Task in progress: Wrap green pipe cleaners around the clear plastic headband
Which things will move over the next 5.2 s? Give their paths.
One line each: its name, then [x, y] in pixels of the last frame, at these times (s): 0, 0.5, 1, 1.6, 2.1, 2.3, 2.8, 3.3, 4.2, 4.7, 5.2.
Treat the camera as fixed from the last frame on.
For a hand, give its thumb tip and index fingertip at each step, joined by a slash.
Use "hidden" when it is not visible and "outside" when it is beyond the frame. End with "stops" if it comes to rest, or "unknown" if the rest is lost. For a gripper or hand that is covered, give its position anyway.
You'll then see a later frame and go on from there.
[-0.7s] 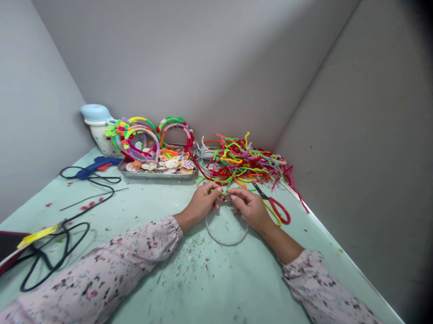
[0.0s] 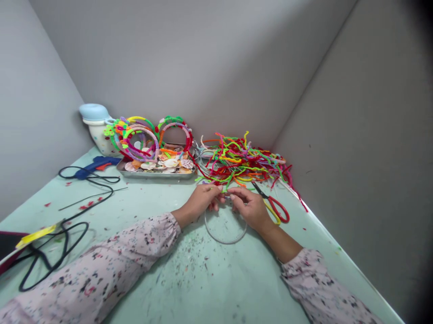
green pipe cleaner: [225, 188] [224, 188] [226, 189] [224, 189] [227, 189] [227, 188] [226, 189] [227, 189] [227, 187] [213, 182] [210, 182]
clear plastic headband: [226, 243] [226, 243] [226, 243] [226, 242] [227, 243] [227, 242] [227, 243] [229, 244] [225, 240] [213, 236] [212, 235]
left hand: [223, 187]/[224, 197] [222, 188]/[224, 196] [222, 189]/[223, 196] [222, 188]/[223, 196] [223, 189]/[222, 195] [223, 188]/[223, 197] [223, 189]/[222, 199] [223, 190]/[222, 198] [220, 188]/[221, 194] [205, 184]/[208, 192] [202, 186]/[204, 193]
right hand: [232, 197]/[228, 192] [232, 197]/[227, 192] [231, 197]/[227, 193] [231, 197]/[227, 193] [230, 196]/[226, 194] [231, 196]/[226, 194] [230, 196]/[226, 195] [231, 195]/[227, 196] [228, 193]/[225, 196] [214, 188]/[211, 190] [212, 188]/[210, 191]

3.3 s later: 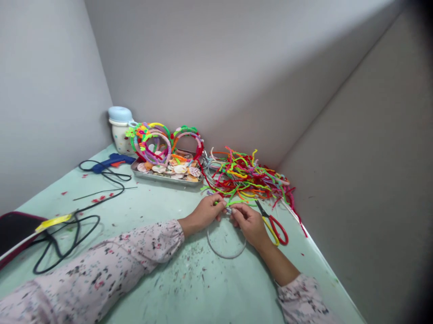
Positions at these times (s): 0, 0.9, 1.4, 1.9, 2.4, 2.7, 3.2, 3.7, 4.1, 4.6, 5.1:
green pipe cleaner: [231, 202] [230, 201] [219, 194] [216, 193] [214, 192] [214, 191] [213, 192] [214, 193] stops
clear plastic headband: [227, 257] [223, 253] [212, 247] [211, 246] stops
left hand: [227, 203]/[225, 210] [225, 200]/[224, 207] [211, 194]/[212, 203] [208, 196]/[208, 203] [206, 195]/[205, 201] [205, 194]/[204, 201] [207, 197]/[205, 201] stops
right hand: [234, 209]/[230, 209] [231, 206]/[228, 208] [218, 199]/[215, 201] [217, 200]/[214, 202] [214, 198]/[211, 201] [212, 197]/[209, 202] [214, 198]/[211, 203] [213, 198]/[210, 202] [213, 199]/[211, 203] [214, 198]/[210, 202] [213, 198]/[212, 206]

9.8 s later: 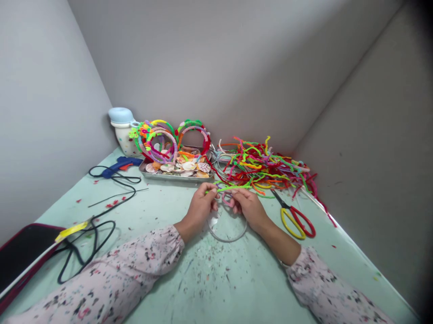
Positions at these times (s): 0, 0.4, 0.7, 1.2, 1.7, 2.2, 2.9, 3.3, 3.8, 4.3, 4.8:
green pipe cleaner: [227, 188] [226, 189] [227, 189] [215, 180] [210, 186] [217, 190] [220, 194] [222, 194] [222, 197] stops
clear plastic headband: [228, 240] [228, 240] [229, 242] [223, 237] [211, 238] [219, 241] [222, 242] [220, 251] stops
left hand: [218, 190]/[217, 190] [217, 189]/[219, 190] [220, 195]/[219, 192] [212, 185]/[210, 187] [197, 198]/[198, 193] [208, 195]/[209, 193] [212, 198]/[211, 197] [213, 199]/[212, 196] [212, 201]/[213, 202] stops
right hand: [232, 192]/[227, 194] [233, 191]/[228, 193] [232, 190]/[229, 195] [237, 187]/[229, 191] [226, 199]/[222, 193] [230, 197]/[227, 194] [229, 197]/[226, 196] [219, 199]/[215, 203] [219, 201]/[217, 206] stops

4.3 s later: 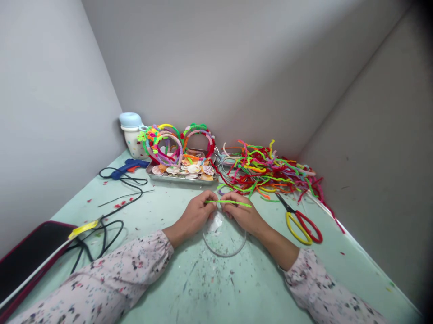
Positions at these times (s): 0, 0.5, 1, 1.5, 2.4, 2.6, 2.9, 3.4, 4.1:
green pipe cleaner: [227, 202] [227, 202] [227, 201] [228, 202] [228, 204] [228, 204] [228, 206] [227, 208] [223, 214]

